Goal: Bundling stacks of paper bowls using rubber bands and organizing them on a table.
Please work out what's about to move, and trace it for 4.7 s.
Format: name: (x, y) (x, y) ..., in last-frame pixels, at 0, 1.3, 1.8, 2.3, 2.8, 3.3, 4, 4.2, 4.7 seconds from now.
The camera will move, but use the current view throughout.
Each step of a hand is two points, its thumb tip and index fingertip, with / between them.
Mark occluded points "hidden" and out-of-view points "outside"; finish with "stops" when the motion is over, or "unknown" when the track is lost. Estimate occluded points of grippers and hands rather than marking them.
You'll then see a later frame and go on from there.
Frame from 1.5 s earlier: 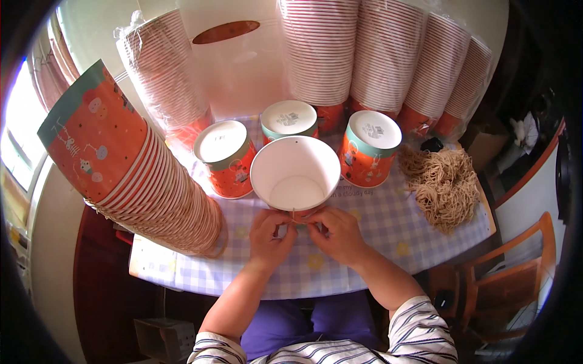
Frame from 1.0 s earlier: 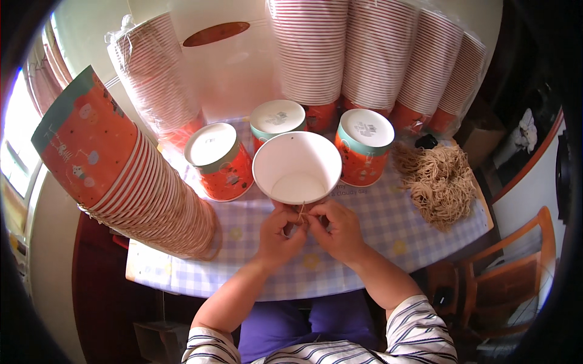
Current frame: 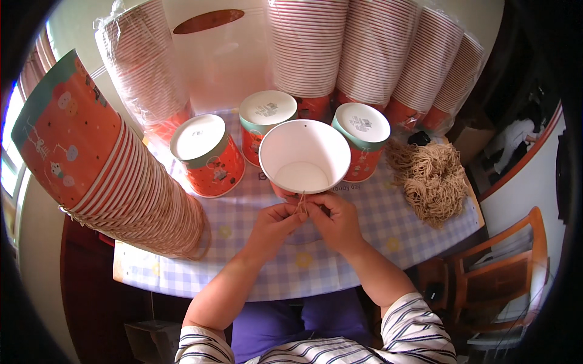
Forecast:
left hand: (303, 214)/(305, 213) (299, 217)/(298, 204) (300, 217)/(299, 206) (297, 219)/(296, 213) (294, 215)/(294, 213) (298, 216)/(297, 203) (299, 211)/(301, 201) (301, 212)/(302, 203) (291, 207)/(295, 210)

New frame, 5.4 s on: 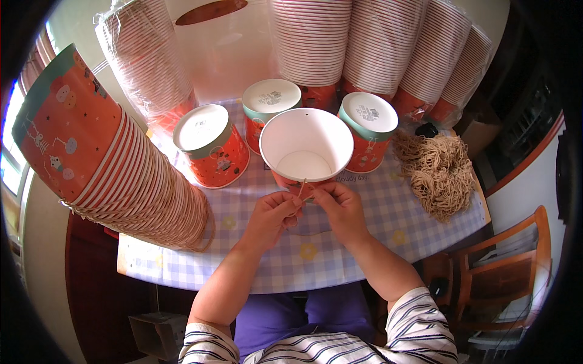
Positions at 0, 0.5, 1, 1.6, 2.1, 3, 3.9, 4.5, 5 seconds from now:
right hand: (317, 192)/(313, 193) (317, 192)/(312, 191) (309, 200)/(306, 197) (309, 202)/(309, 199) (310, 201)/(309, 198) (311, 197)/(312, 196) (309, 196)/(310, 196) (348, 286)/(348, 280) (394, 306)/(406, 302)

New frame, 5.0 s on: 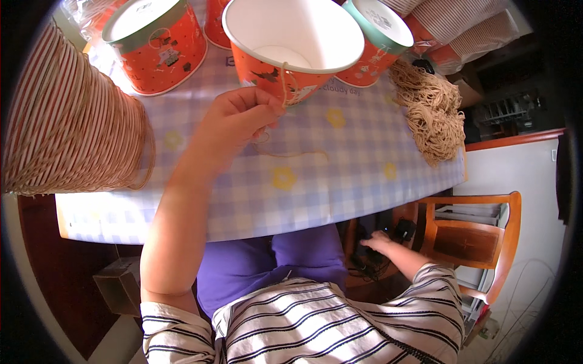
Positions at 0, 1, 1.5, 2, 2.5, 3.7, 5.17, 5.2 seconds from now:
right hand: (360, 244)/(371, 240) (359, 238)/(376, 227) (356, 238)/(376, 230) (358, 245)/(376, 233) (363, 259)/(368, 256) (311, 136)/(307, 138) (292, 120)/(287, 110) (289, 119)/(285, 109)

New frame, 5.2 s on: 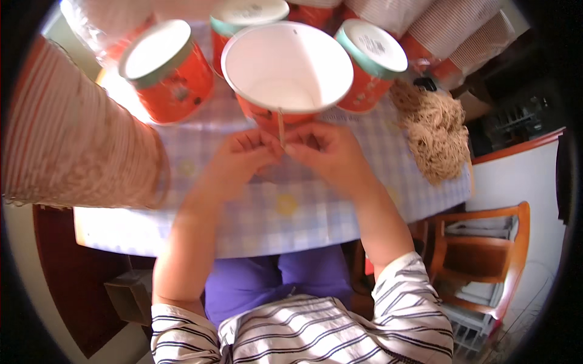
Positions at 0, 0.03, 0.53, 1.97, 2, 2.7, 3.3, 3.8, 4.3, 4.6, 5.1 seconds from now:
orange paper bowl with white interior: (286, 76) (286, 76) (286, 76) (286, 76) (286, 76) (287, 78) (280, 79) (275, 80) (275, 80) (275, 80) (270, 78)
piece of tan twine: (281, 135) (280, 133) (284, 129) (283, 133) (280, 133) (278, 135) (284, 130) (288, 145) (286, 144) (286, 145) (271, 163)
left hand: (277, 151)/(281, 149) (277, 151)/(280, 149) (282, 151)/(282, 150) (281, 151)/(281, 150) (279, 150)/(280, 150) (281, 156)/(280, 155) (297, 179)/(296, 178) (301, 187)/(304, 179) (300, 189)/(304, 182) (300, 189)/(304, 181) (257, 155)/(256, 144)
right hand: (292, 151)/(288, 142) (289, 151)/(286, 141) (290, 142)/(289, 137) (289, 138)/(286, 136) (287, 141)/(285, 138) (280, 148)/(281, 144) (286, 132)/(285, 131) (288, 128)/(286, 131) (285, 118)/(284, 134) (283, 122)/(283, 133) (282, 133)/(273, 135)

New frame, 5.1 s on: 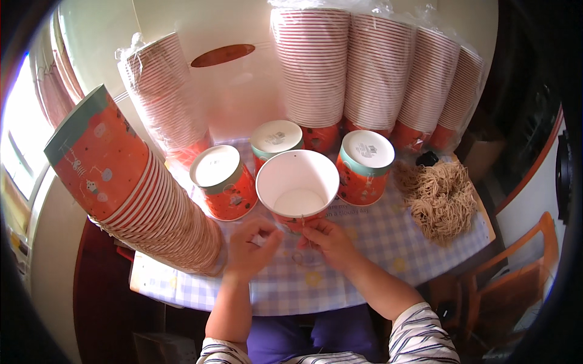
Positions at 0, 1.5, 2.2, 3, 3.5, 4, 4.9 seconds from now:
orange paper bowl with white interior: (297, 188) (298, 187) (298, 187) (298, 188) (298, 189) (298, 190) (324, 196)
piece of tan twine: (300, 248) (301, 254) (301, 254) (301, 255) (300, 253) (300, 237) (312, 241)
left hand: (288, 242)/(288, 234) (298, 222)/(304, 208) (300, 225)/(306, 208) (299, 223)/(304, 207) (282, 220)/(287, 206) (300, 241)/(308, 244) (296, 250)/(305, 255)
right hand: (306, 227)/(301, 229) (302, 231)/(298, 229) (302, 231)/(297, 230) (302, 230)/(298, 230) (307, 233)/(304, 232) (309, 273)/(306, 269) (360, 223)/(350, 210)

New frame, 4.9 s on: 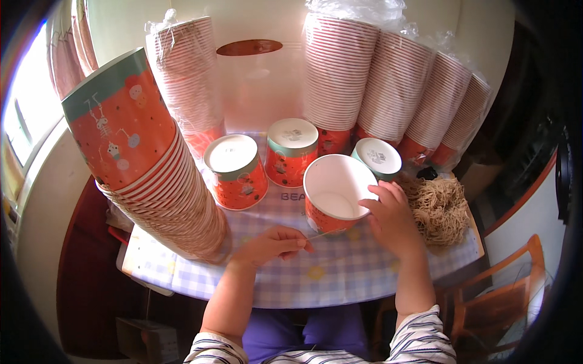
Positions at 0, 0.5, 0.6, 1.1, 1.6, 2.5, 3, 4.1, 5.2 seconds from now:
orange paper bowl with white interior: (338, 192) (339, 190) (339, 190) (339, 190) (342, 188) (336, 214) (337, 218) stops
piece of tan twine: (321, 235) (316, 233) (325, 234) (317, 231) hidden hidden (323, 250) (347, 188) (339, 197)
left hand: (305, 242)/(311, 248) (304, 242)/(308, 245) (309, 242)/(313, 246) (309, 240)/(313, 244) (315, 251)/(319, 255) (312, 264)/(308, 274) (305, 250)/(305, 262) (330, 178)/(344, 195) (335, 201)/(333, 202)
right hand: (368, 221)/(361, 208) outside outside outside/(204, 357) (315, 224)/(317, 201) (321, 267)/(315, 252) (355, 251)/(361, 250) (351, 192)/(348, 180) (346, 199)/(350, 192)

